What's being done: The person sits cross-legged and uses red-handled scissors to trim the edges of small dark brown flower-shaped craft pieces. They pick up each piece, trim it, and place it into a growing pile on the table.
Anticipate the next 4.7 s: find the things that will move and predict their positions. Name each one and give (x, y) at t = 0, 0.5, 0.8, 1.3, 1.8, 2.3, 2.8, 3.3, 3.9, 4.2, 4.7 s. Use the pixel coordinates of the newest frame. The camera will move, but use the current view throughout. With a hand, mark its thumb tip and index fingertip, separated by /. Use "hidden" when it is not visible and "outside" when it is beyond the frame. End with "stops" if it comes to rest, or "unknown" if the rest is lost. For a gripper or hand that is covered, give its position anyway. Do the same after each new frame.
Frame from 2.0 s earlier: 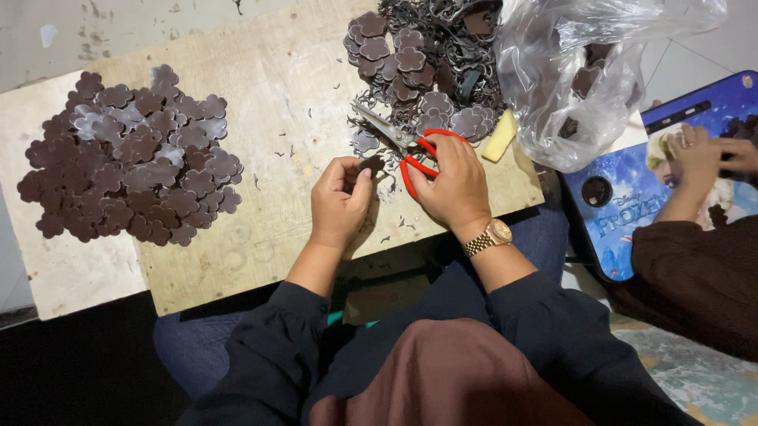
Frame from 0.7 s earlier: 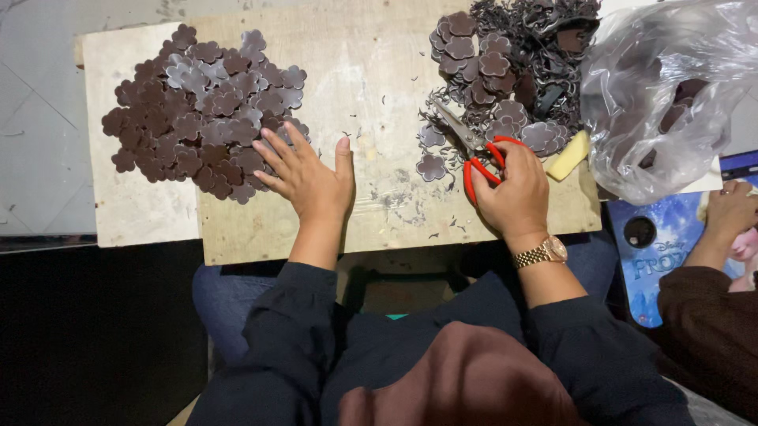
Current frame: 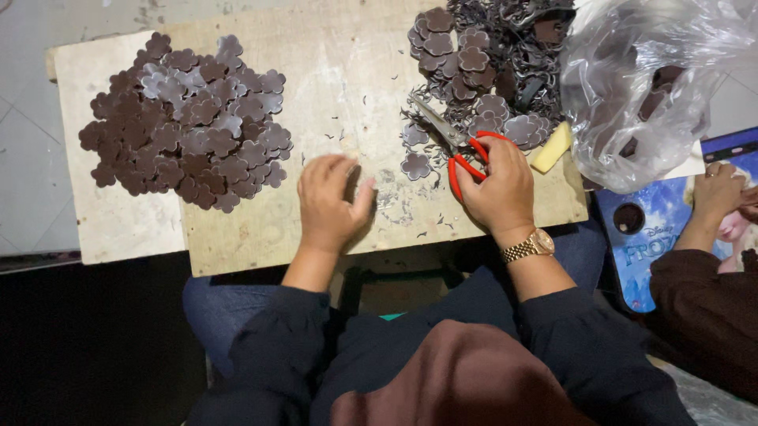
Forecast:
red-handled scissors: (458, 144) (459, 144) (461, 143) (461, 143) (460, 143) (476, 104) (465, 78) (464, 65) (476, 66) (475, 56) (460, 40)
dark brown flower piece: (416, 166) (424, 160) (421, 136) (437, 155) (434, 142) (419, 81) (424, 66) (418, 74) (424, 67) (432, 47) (414, 38)
left hand: (366, 183)/(350, 162) (418, 160)/(414, 152) (418, 137)/(414, 121) (425, 158)/(428, 146) (425, 148)/(423, 141) (416, 78)/(417, 73) (417, 58)/(420, 60) (411, 60)/(417, 67) (418, 57)/(420, 62) (427, 42)/(428, 37) (411, 31)/(407, 28)
right hand: (460, 164)/(479, 145) (460, 165)/(481, 143) (460, 165)/(481, 143) (460, 163)/(480, 144) (460, 166)/(481, 141) (466, 119)/(481, 98) (451, 93)/(465, 77) (454, 81)/(459, 74) (456, 78)/(455, 79) (453, 71)/(455, 75) (479, 48)/(440, 64)

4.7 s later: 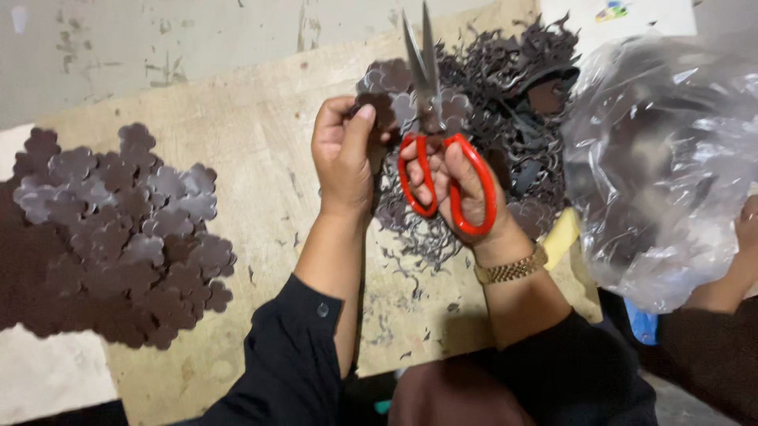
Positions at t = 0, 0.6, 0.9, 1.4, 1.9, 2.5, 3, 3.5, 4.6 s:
red-handled scissors: (432, 128) (420, 128) (415, 132) (391, 116) (389, 137) (391, 138) (397, 132) (391, 127) (381, 131)
dark brown flower piece: (374, 111) (351, 104) (333, 98) (345, 61) (348, 81) (354, 86) (356, 83) (353, 82) (336, 81)
left hand: (368, 112)/(363, 106) (351, 111)/(341, 100) (332, 105)/(323, 93) (339, 65)/(336, 71) (353, 84)/(340, 88) (355, 84)/(339, 91) (354, 78)/(336, 91) (353, 78)/(338, 96) (339, 78)/(328, 78)
right hand: (459, 143)/(410, 154) (437, 150)/(389, 146) (438, 156)/(385, 151) (408, 152)/(365, 140) (413, 190)/(359, 143) (413, 192)/(364, 138) (409, 176)/(371, 135) (404, 166)/(364, 166) (391, 160)/(367, 168)

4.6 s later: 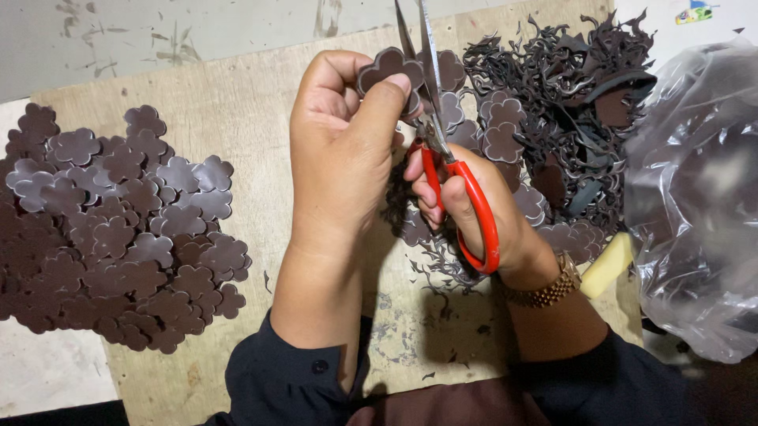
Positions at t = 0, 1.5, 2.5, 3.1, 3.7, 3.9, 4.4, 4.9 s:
red-handled scissors: (437, 142) (433, 145) (435, 145) (441, 162) outside outside outside outside
dark brown flower piece: (391, 79) (382, 69) (386, 75) (393, 90) outside outside outside outside
left hand: (396, 77)/(381, 75) (388, 70)/(378, 62) (396, 75)/(383, 64) (412, 101)/(395, 83) outside outside outside outside
right hand: (454, 182)/(411, 179) (443, 178)/(415, 186) (451, 182)/(415, 184) (468, 221)/(415, 199) outside outside outside outside

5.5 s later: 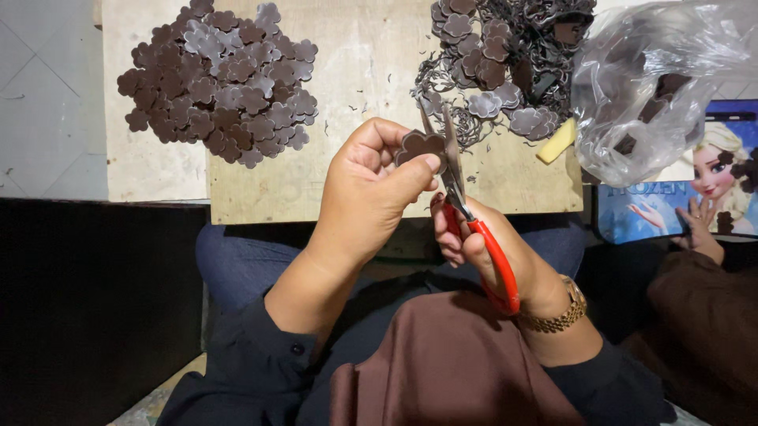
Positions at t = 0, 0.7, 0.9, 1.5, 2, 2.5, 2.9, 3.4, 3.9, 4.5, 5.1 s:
red-handled scissors: (458, 204) (442, 204) (433, 202) (428, 201) (427, 201) (422, 200) (426, 201) (423, 199) (414, 193) (399, 151) (407, 196)
dark brown flower piece: (422, 151) (405, 150) (398, 148) (392, 145) (388, 144) (387, 145) (388, 144) (389, 143) (365, 137) (340, 123) (372, 145)
left hand: (432, 158)/(418, 147) (412, 157)/(401, 149) (408, 154)/(397, 147) (401, 151)/(387, 145) (397, 150)/(383, 142) (397, 149)/(386, 141) (398, 150)/(389, 140) (400, 151)/(391, 138) (374, 144)/(366, 132) (348, 133)/(340, 120) (379, 155)/(370, 147)
right hand: (477, 241)/(432, 229) (460, 235)/(425, 234) (452, 238)/(411, 233) (444, 243)/(404, 228) (437, 230)/(413, 235) (432, 237)/(405, 228) (439, 230)/(412, 233) (432, 233)/(403, 230) (398, 225)/(423, 187) (395, 193)/(432, 146) (422, 229)/(392, 222)

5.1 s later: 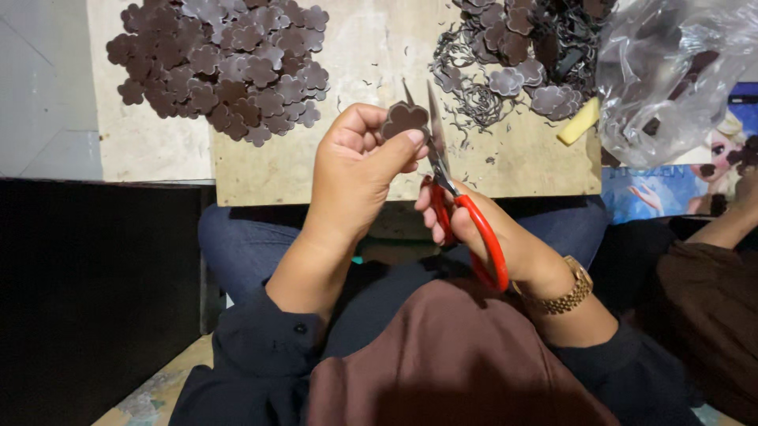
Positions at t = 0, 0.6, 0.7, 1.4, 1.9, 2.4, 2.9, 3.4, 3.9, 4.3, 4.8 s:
red-handled scissors: (442, 179) (445, 178) (447, 178) (459, 182) (462, 187) stops
dark brown flower piece: (405, 123) (413, 121) (414, 122) (425, 131) (426, 131) (427, 130) (426, 130) (426, 123) (422, 120) (421, 122) (422, 130)
left hand: (412, 134)/(402, 124) (420, 132)/(408, 125) (422, 133)/(410, 125) (434, 141)/(420, 135) (430, 140)/(418, 136) (433, 140)/(420, 136) (433, 139)/(428, 129) (432, 135)/(419, 126) (429, 133)/(415, 126) (427, 134)/(414, 126) (428, 143)/(414, 130)
right hand: (463, 213)/(420, 205) (461, 209)/(426, 213) (459, 205)/(430, 215) (479, 212)/(443, 217) (480, 213)/(446, 222) (481, 213)/(448, 224) (476, 211)/(449, 223) (476, 215)/(442, 219) (469, 210)/(447, 223) (469, 210)/(450, 225) (473, 217)/(448, 226)

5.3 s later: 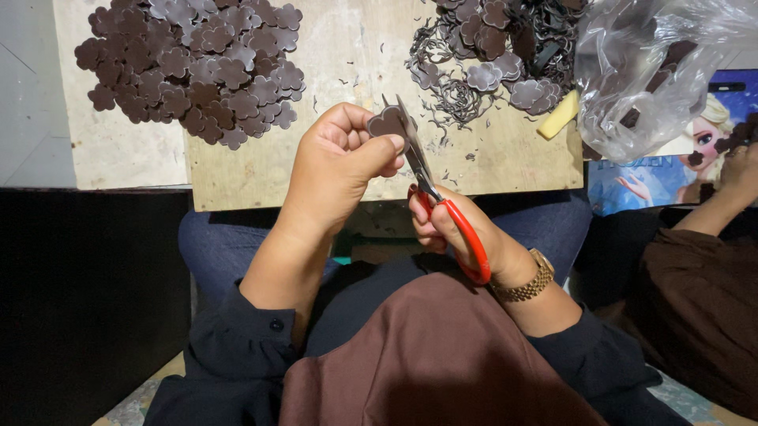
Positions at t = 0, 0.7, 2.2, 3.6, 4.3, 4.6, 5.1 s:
dark brown flower piece: (387, 125) (387, 132) (405, 144) (378, 133) (376, 131) (374, 126) (379, 131)
left hand: (394, 138)/(381, 130) (394, 145)/(381, 139) (406, 146)/(403, 149) (384, 132)/(386, 137) (382, 129)/(382, 138) (376, 125)/(380, 131) (385, 132)/(386, 137)
right hand: (440, 208)/(425, 224) (431, 209)/(418, 224) (429, 207)/(405, 220) (426, 212)/(410, 228) stops

